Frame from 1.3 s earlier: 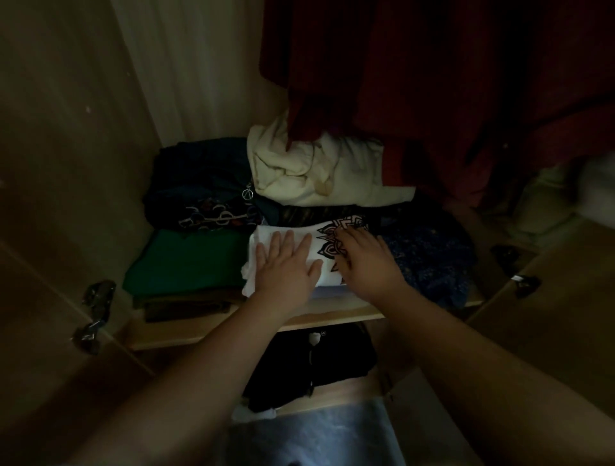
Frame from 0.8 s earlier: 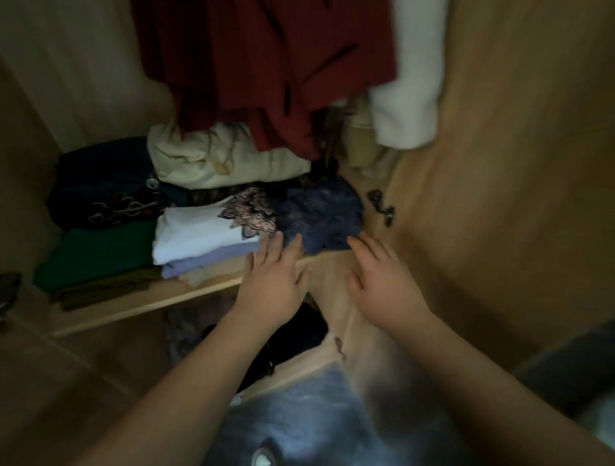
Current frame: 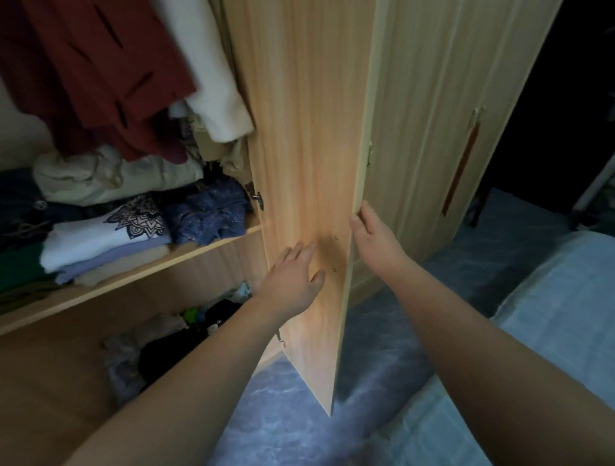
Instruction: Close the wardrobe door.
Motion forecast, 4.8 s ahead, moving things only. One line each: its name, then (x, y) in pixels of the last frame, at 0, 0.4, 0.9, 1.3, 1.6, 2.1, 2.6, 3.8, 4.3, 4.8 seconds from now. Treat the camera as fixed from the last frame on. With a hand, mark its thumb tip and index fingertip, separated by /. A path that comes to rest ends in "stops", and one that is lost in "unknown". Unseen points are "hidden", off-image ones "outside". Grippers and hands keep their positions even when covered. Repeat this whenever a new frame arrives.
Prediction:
light wood wardrobe door: (309, 173) (282, 176) (192, 168) (194, 149) (195, 148) (190, 136) stops
left hand: (322, 268)/(312, 239) (273, 281)/(269, 254) (125, 252)/(138, 249) (100, 221)/(112, 218) (100, 217)/(110, 209) (56, 327)/(35, 300) outside (30, 331)/(7, 293) (101, 263)/(82, 231) (112, 252)/(85, 221)
right hand: (353, 217)/(347, 209) (295, 243)/(289, 245) (157, 254)/(133, 220) (141, 237)/(115, 203) (134, 236)/(112, 199) (116, 286)/(107, 259) outside (57, 319)/(38, 281) (113, 220)/(90, 188) (115, 222)/(88, 196)

